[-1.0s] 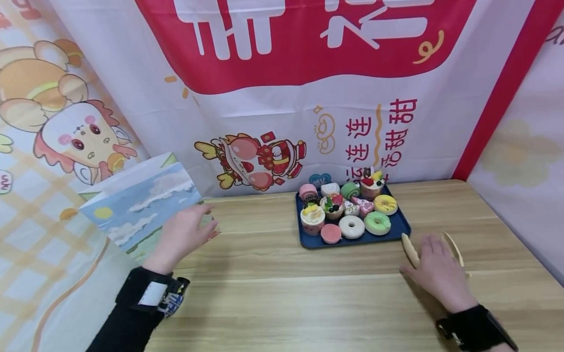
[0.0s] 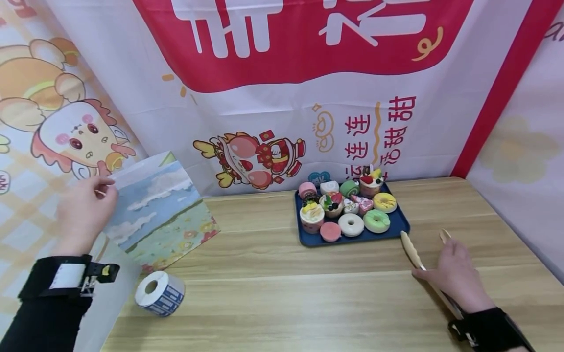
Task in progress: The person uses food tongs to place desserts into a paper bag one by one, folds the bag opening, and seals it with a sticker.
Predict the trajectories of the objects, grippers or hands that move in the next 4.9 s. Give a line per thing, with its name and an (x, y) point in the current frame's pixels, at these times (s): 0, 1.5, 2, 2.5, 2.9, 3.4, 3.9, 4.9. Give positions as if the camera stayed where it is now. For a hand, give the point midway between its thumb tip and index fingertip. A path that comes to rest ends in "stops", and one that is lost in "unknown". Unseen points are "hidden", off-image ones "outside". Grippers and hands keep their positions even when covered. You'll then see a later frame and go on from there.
paper bag with landscape print: (152, 213) (151, 213) (157, 212) (164, 213) (173, 214) (198, 217) (215, 214) (230, 212)
cream-tipped food tongs: (441, 272) (443, 272) (444, 268) (438, 254) (439, 252) (437, 250) (426, 248) (417, 244)
left hand: (109, 185) (101, 198) (104, 198) (108, 201) (119, 198) (139, 196) (163, 195) (176, 194)
right hand: (426, 257) (436, 276) (436, 275) (434, 258) (433, 252) (430, 265) (423, 260) (412, 254)

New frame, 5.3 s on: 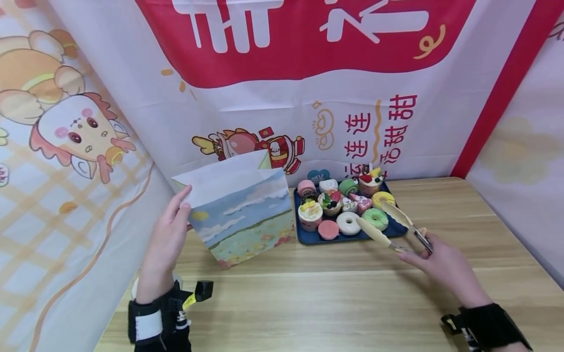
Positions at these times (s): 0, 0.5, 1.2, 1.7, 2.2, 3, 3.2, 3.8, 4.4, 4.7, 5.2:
cream-tipped food tongs: (408, 242) (408, 244) (411, 243) (409, 242) (409, 241) (388, 193) (375, 179) (302, 156) (266, 163) (269, 160) (272, 162)
green donut: (375, 219) (375, 219) (375, 219) (375, 219) (376, 217) (353, 169) (337, 153) (258, 141) (228, 165) (234, 162) (237, 165)
left hand: (185, 191) (184, 196) (182, 202) (188, 198) (188, 206) (195, 212) (196, 212) (198, 217) (202, 223) (201, 228) (197, 219)
right hand: (406, 251) (406, 250) (408, 254) (406, 249) (409, 245) (391, 204) (376, 187) (310, 166) (277, 172) (279, 168) (279, 167)

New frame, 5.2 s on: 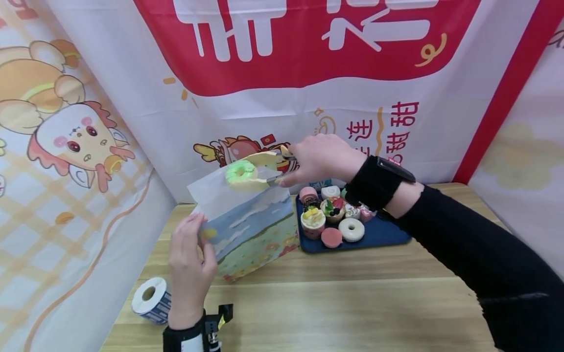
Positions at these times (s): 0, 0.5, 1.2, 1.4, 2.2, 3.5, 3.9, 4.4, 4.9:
cream-tipped food tongs: (277, 169) (290, 169) (333, 156) (353, 162) (379, 211) (386, 240) (384, 241) (385, 243) (393, 232)
white donut: (352, 229) (352, 229) (352, 229) (352, 229) (352, 229) (352, 229) (352, 229) (352, 228) (356, 214)
right hand: (284, 174) (293, 169) (334, 161) (356, 169) (384, 214) (391, 242) (388, 244) (390, 243) (397, 234)

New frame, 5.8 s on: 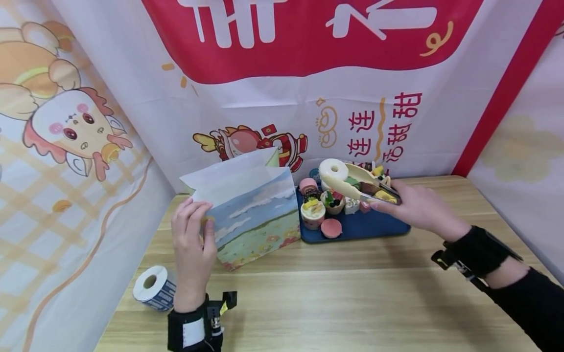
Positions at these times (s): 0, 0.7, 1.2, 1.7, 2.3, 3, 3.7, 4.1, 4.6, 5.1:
cream-tipped food tongs: (370, 189) (345, 169) (320, 162) (292, 170) (290, 169) (333, 170) (359, 196) (364, 217) (362, 231) (361, 237)
white donut: (334, 170) (305, 148) (278, 141) (248, 154) hidden hidden hidden hidden hidden hidden
right hand: (374, 196) (348, 180) (327, 174) (304, 182) (299, 176) (338, 183) (365, 201) (370, 219) (367, 234) (365, 241)

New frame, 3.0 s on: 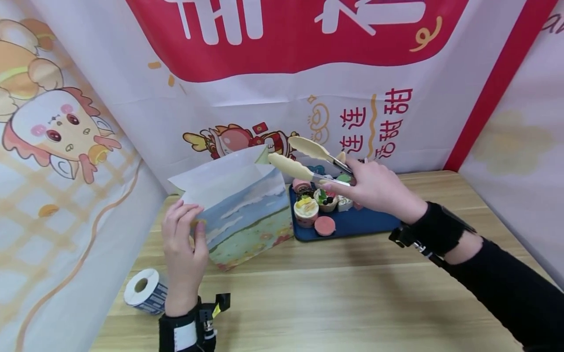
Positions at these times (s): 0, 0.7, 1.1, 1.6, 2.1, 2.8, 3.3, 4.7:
cream-tipped food tongs: (323, 168) (350, 193) (356, 214) (355, 229) (354, 235) (352, 238) (354, 236) (358, 201)
pink macaron: (324, 226) (324, 226) (324, 226) (324, 226) (324, 226) (324, 226) (327, 223) (328, 184)
right hand: (329, 181) (356, 199) (362, 216) (359, 231) (358, 239) (356, 244) (358, 240) (363, 207)

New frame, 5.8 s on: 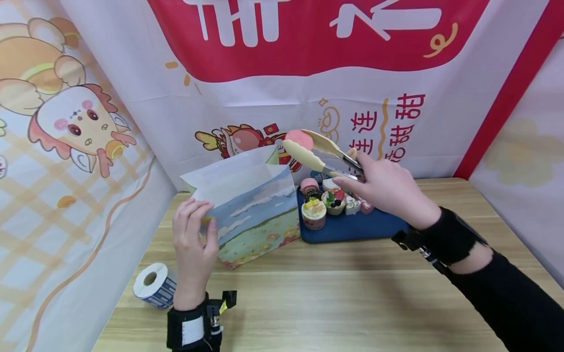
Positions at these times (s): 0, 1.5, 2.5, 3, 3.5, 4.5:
cream-tipped food tongs: (334, 162) (297, 166) (347, 182) (351, 205) (342, 218) (337, 225)
right hand: (338, 173) (304, 173) (352, 193) (353, 207) (344, 223) (337, 232)

